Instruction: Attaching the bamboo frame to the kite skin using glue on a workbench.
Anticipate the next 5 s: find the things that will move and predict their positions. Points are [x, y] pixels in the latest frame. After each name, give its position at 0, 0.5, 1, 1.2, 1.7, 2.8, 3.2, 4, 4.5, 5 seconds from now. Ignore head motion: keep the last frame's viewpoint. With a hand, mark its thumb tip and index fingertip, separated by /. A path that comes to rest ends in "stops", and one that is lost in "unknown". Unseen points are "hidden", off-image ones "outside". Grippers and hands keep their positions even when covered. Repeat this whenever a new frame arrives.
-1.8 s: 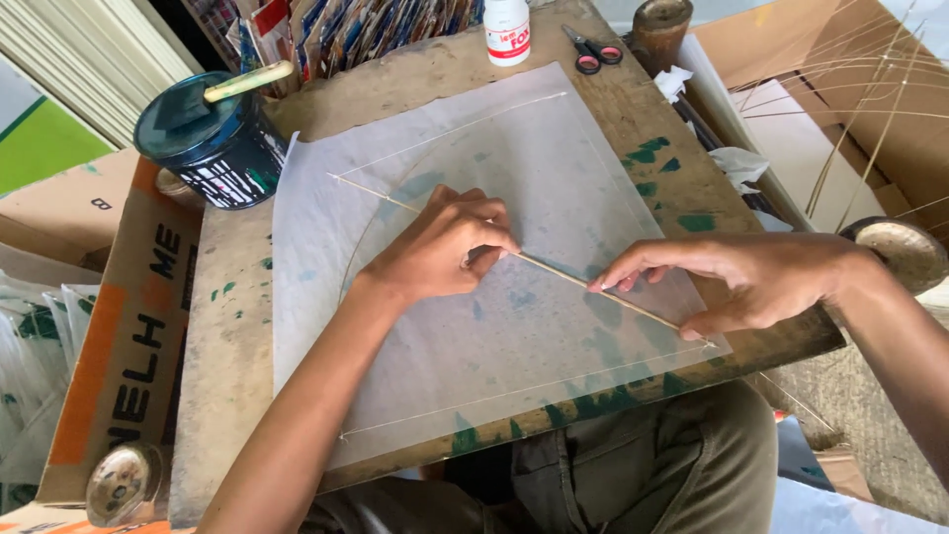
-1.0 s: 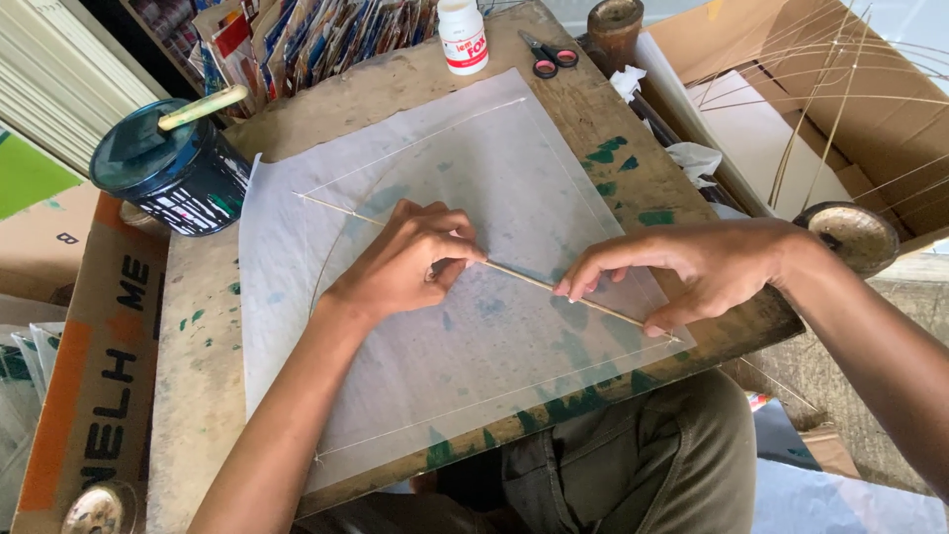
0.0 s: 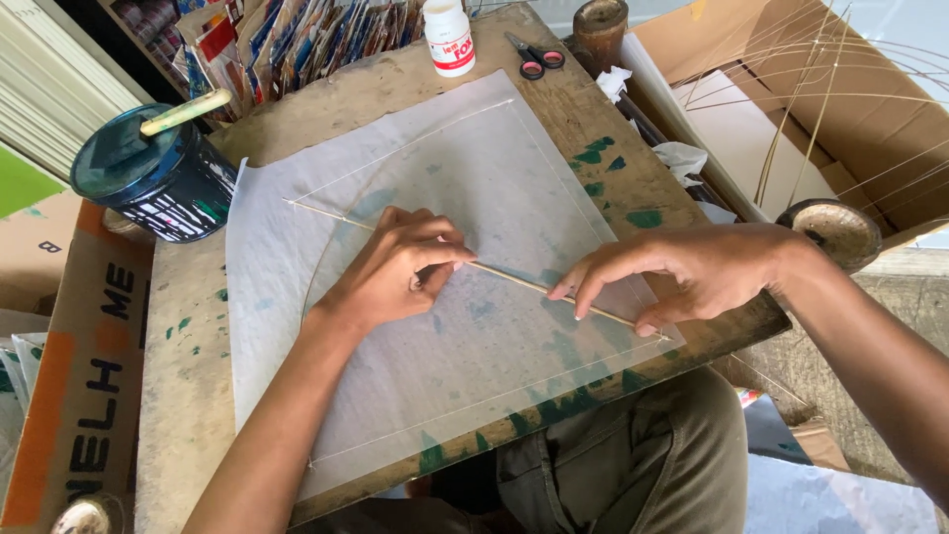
left hand: [447, 261]/[475, 266] [422, 264]/[463, 249] [419, 266]/[460, 249] [420, 267]/[461, 248] [419, 271]/[463, 253] [418, 266]/[457, 244] [416, 267]/[460, 244] [420, 261]/[454, 248] [402, 249]/[441, 239] [339, 226]/[354, 190]
right hand: [634, 344]/[576, 322] [634, 345]/[569, 318] [634, 337]/[559, 313] [635, 338]/[563, 312] [633, 336]/[554, 307] [632, 342]/[557, 298] [573, 312]/[504, 301] [483, 172]/[486, 144] [461, 195]/[462, 164] [459, 250]/[413, 212]

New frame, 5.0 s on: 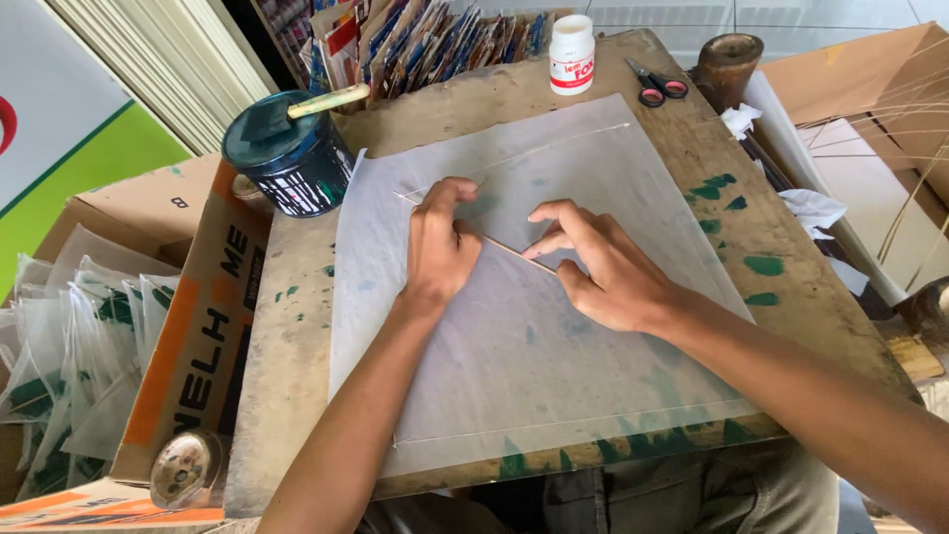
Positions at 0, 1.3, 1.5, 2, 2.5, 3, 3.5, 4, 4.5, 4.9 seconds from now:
left hand: [451, 224]/[473, 192] [454, 215]/[414, 194] [454, 217]/[412, 195] [454, 215]/[415, 202] [442, 214]/[414, 202] [446, 214]/[426, 202] [477, 222]/[428, 205] [513, 225]/[432, 211] [520, 231]/[429, 210] [516, 231]/[419, 200]
right hand: [568, 266]/[531, 222] [543, 289]/[501, 253] [544, 291]/[498, 252] [539, 288]/[502, 250] [539, 286]/[508, 249] [542, 289]/[508, 253] [557, 276]/[517, 238] [561, 277]/[518, 237] [569, 216]/[564, 182] [597, 116]/[609, 95]

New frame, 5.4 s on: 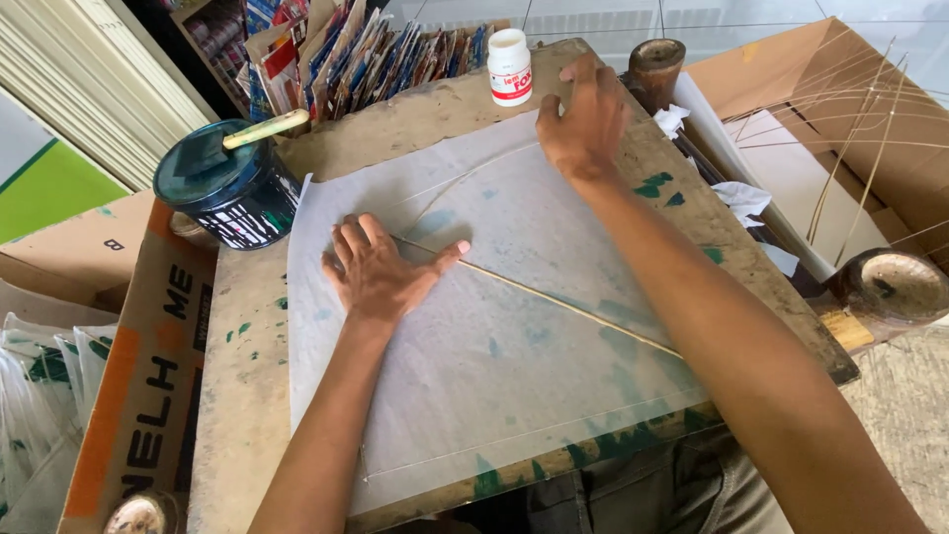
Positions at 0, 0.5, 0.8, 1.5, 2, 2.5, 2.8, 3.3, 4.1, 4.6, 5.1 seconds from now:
left hand: [468, 244]/[364, 218] [467, 243]/[362, 215] [468, 245]/[371, 224] [467, 243]/[372, 225] [466, 243]/[378, 230] [466, 243]/[378, 230] [466, 242]/[381, 233] [465, 244]/[379, 231] [466, 243]/[375, 229] [464, 243]/[374, 230] [443, 231]/[367, 220]
right hand: [560, 99]/[565, 77] [585, 135]/[547, 89] [555, 124]/[549, 81] [579, 154]/[527, 108] [579, 158]/[529, 118] [583, 159]/[531, 119] [579, 160]/[536, 125] [581, 154]/[542, 117] [559, 147]/[537, 119] [523, 149]/[525, 109] [519, 146]/[531, 112]

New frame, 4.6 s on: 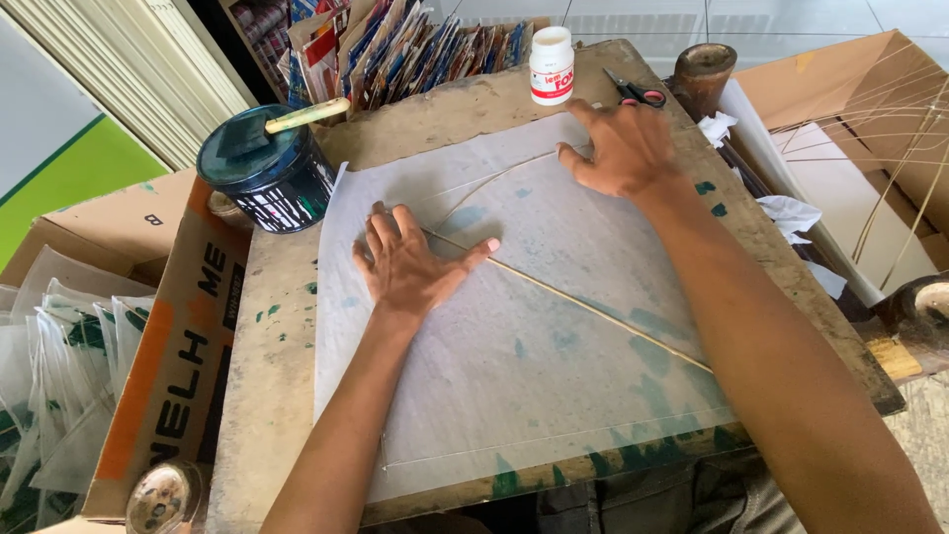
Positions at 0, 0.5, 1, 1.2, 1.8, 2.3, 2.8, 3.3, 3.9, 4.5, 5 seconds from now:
left hand: [499, 241]/[409, 221] [479, 228]/[402, 211] [458, 215]/[408, 215] [461, 217]/[411, 217] [460, 231]/[405, 216] [463, 231]/[397, 213] [428, 235]/[406, 225] [437, 235]/[404, 221] [502, 254]/[392, 209] [507, 259]/[390, 210] [481, 227]/[394, 213]
right hand: [564, 149]/[569, 109] [560, 146]/[575, 112] [564, 142]/[574, 111] [571, 138]/[575, 106] [588, 133]/[581, 100] [582, 136]/[574, 104] [575, 139]/[574, 108] [574, 138]/[574, 106] [574, 136]/[577, 103] [573, 137]/[578, 106] [579, 124]/[584, 105]

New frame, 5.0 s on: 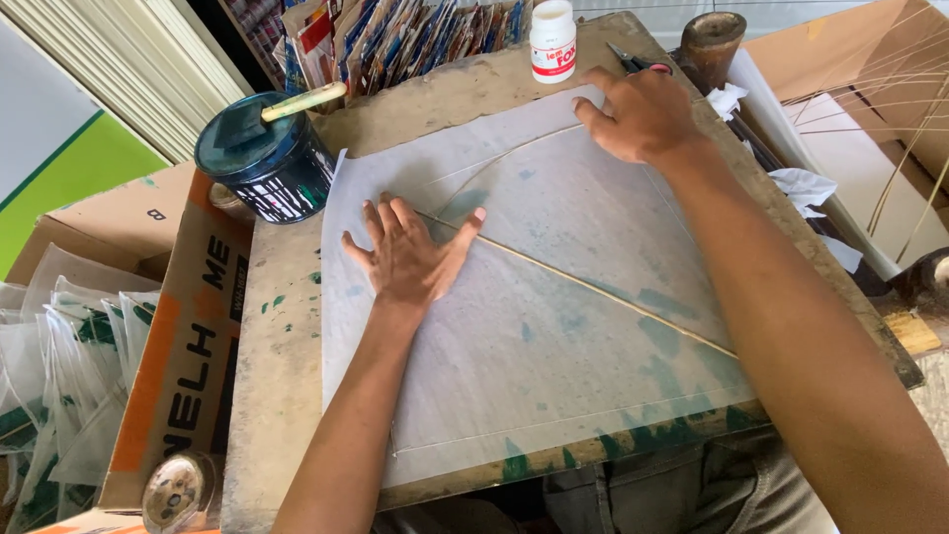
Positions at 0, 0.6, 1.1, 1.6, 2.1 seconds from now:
left hand: [481, 211]/[393, 201] [478, 209]/[397, 203] [480, 215]/[399, 202] [486, 225]/[400, 199] [479, 251]/[485, 233]
right hand: [580, 103]/[584, 83] [599, 71]/[592, 95] [608, 58]/[608, 85] [608, 49]/[606, 68] [615, 199]/[606, 149]

